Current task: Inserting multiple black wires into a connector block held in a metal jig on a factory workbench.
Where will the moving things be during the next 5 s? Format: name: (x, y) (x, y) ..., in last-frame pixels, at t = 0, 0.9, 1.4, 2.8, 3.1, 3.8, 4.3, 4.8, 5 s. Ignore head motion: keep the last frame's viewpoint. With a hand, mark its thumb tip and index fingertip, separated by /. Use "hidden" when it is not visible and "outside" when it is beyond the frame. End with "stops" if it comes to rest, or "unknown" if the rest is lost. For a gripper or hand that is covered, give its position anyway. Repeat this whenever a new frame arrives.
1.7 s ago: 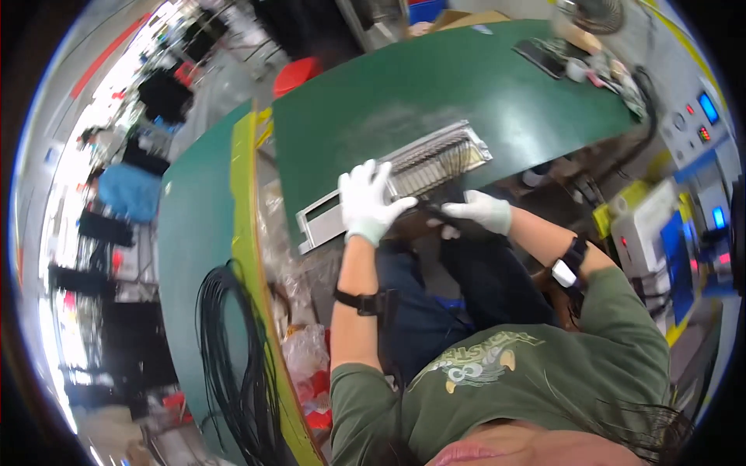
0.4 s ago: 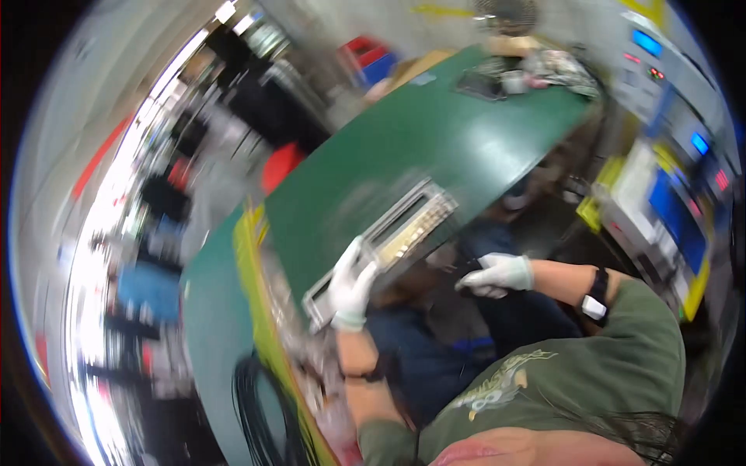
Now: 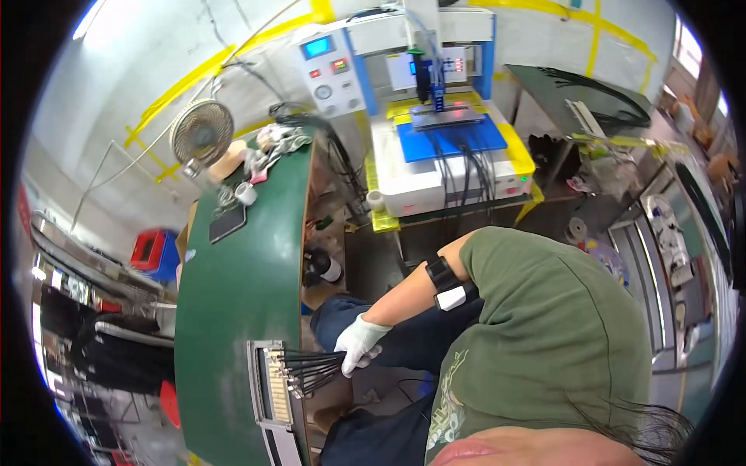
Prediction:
bundle of black cables: (326, 365) (334, 346) (349, 381) (251, 447) (210, 419) (193, 386) (198, 381) stops
left hand: (355, 450)/(371, 437) outside (355, 397)/(318, 366) outside outside (241, 458)/outside outside (283, 456)/(274, 461) (283, 455)/(276, 459)
right hand: (345, 376)/(351, 377) (356, 353)/(362, 355) (374, 382)/(380, 384) (263, 292)/(253, 292) (219, 314)/(195, 305) (232, 332)/(217, 309) (241, 333)/(226, 312) (287, 370)/(253, 360) (278, 366)/(253, 358)

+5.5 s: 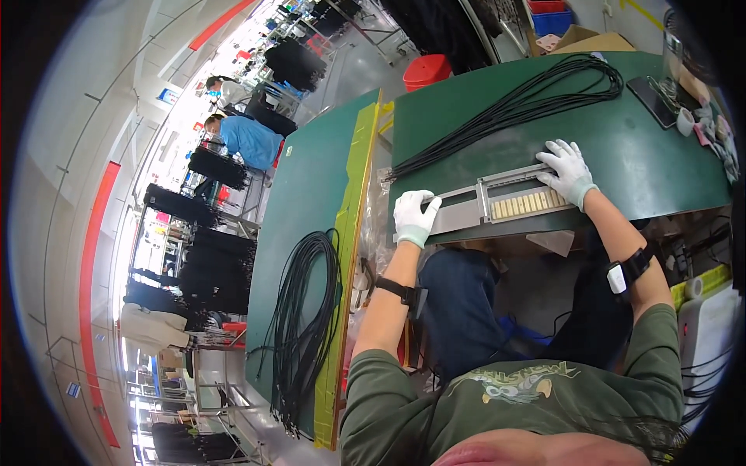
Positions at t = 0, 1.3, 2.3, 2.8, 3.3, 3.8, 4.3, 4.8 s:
metal jig with cream slotted block: (487, 200) (490, 196) (490, 196) (486, 198) (491, 202) (487, 197) (487, 214) (496, 216)
left hand: (437, 200)/(429, 197) (436, 178)/(439, 173) (462, 194)/(456, 185) (459, 186)/(454, 178) (463, 146)/(448, 133) (457, 198)/(451, 188) (468, 232)/(457, 209) (379, 251)/(346, 231)
right hand: (544, 177)/(542, 156) (596, 115)/(578, 118) (586, 118)/(573, 118) (549, 217)/(537, 171) (552, 221)/(539, 174) (547, 217)/(535, 171) (527, 176)/(527, 151) (529, 178)/(525, 153)

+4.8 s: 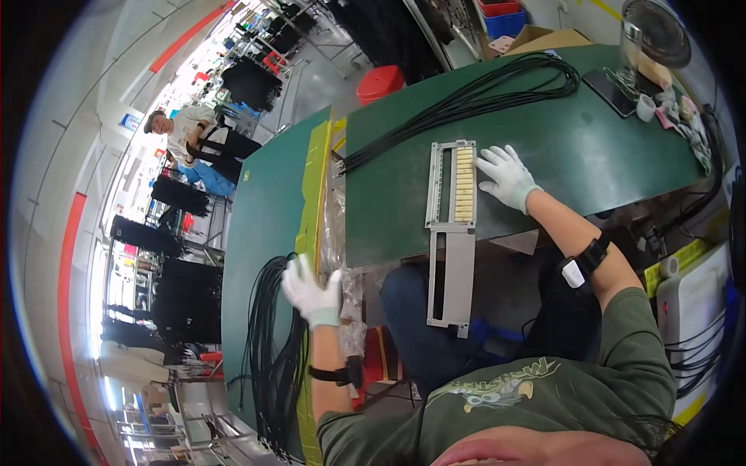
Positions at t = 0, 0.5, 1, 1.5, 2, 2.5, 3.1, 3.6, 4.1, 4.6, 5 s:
left hand: (337, 274)/(303, 257) (303, 300)/(291, 297) (298, 267)/(286, 277) (286, 268)/(284, 275) (272, 275)/(274, 272) (268, 279)/(269, 273) (279, 271)/(275, 273) (280, 272)/(279, 273) (277, 274)/(275, 274) (274, 276)/(274, 277) (268, 279)/(272, 277)

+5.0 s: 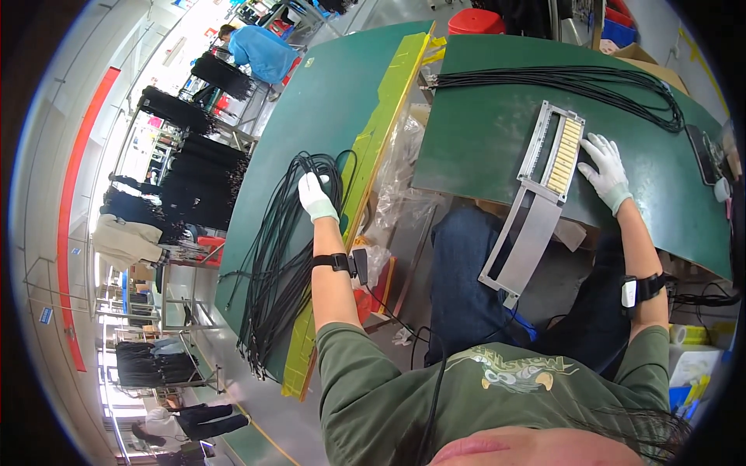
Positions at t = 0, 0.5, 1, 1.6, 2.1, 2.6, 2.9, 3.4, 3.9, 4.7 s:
bundle of black cables: (277, 254) (277, 254) (277, 254) (277, 252) (259, 290) (288, 306) (270, 305) (302, 308) (309, 297) (348, 280)
left hand: (310, 173)/(314, 171) (311, 171)/(316, 170) (316, 167)/(319, 167) (326, 168)/(323, 170) (269, 209)/(279, 211) (396, 290)/(387, 282) (346, 290)/(334, 281) (307, 281)/(305, 277) (252, 314)/(250, 308) (196, 334)/(200, 333)

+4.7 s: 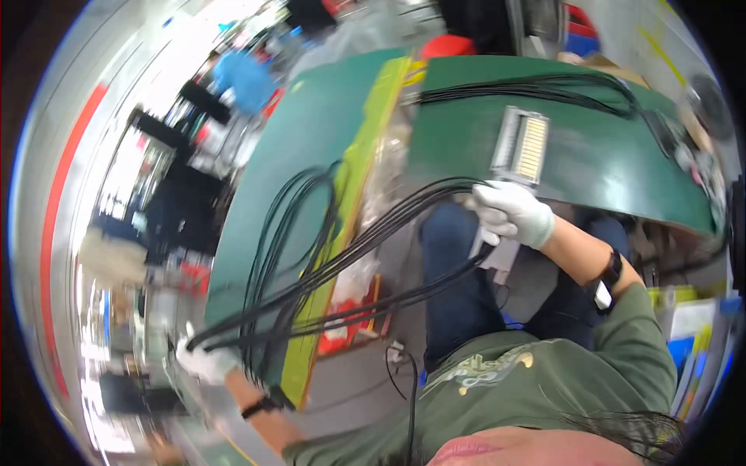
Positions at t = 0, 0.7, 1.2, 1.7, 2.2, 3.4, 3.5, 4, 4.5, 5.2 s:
bundle of black cables: (356, 256) (602, 182) (614, 172) (614, 170) (619, 171) (626, 168) (625, 171) (629, 172) (629, 174) (619, 173)
left hand: (189, 334)/(193, 333) (435, 161)/(447, 151) (529, 167)/(539, 160) (520, 163)/(530, 156) (511, 175)/(511, 158) (501, 174)/(489, 139) (500, 173)/(492, 141) (497, 176)/(485, 148) (481, 157)/(479, 148) (495, 167)/(489, 169)
right hand: (481, 182)/(475, 201) (684, 185)/(682, 180) (607, 179)/(612, 157) (564, 170)/(553, 159) (572, 166)/(559, 156) (543, 157)/(544, 143) (538, 165)/(540, 149) (540, 154)/(542, 136) (543, 158)/(545, 153) (519, 177)/(521, 172)

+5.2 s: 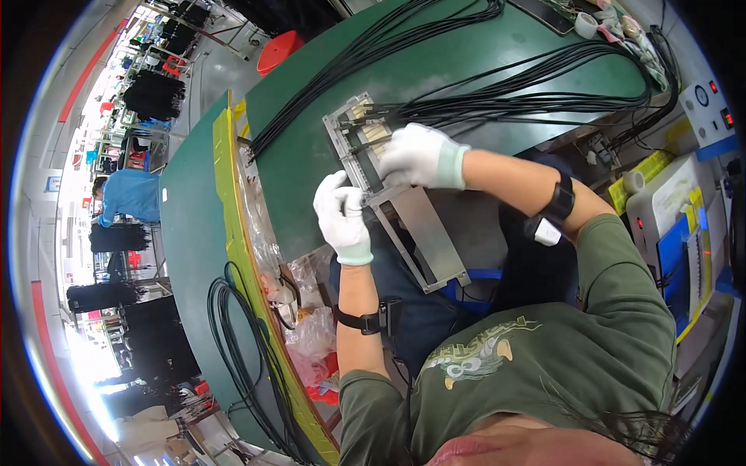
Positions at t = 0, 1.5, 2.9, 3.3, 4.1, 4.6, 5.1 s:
left hand: (359, 189)/(355, 194) (401, 190)/(389, 172) (373, 187)/(371, 193) (367, 188)/(370, 195) (341, 185)/(345, 179) (395, 185)/(384, 166) (360, 176)/(354, 178)
right hand: (391, 184)/(391, 174) (408, 165)/(410, 156) (389, 189)/(390, 178) (388, 188)/(387, 181) (407, 155)/(411, 151) (401, 146)/(404, 139) (407, 142)/(408, 136)

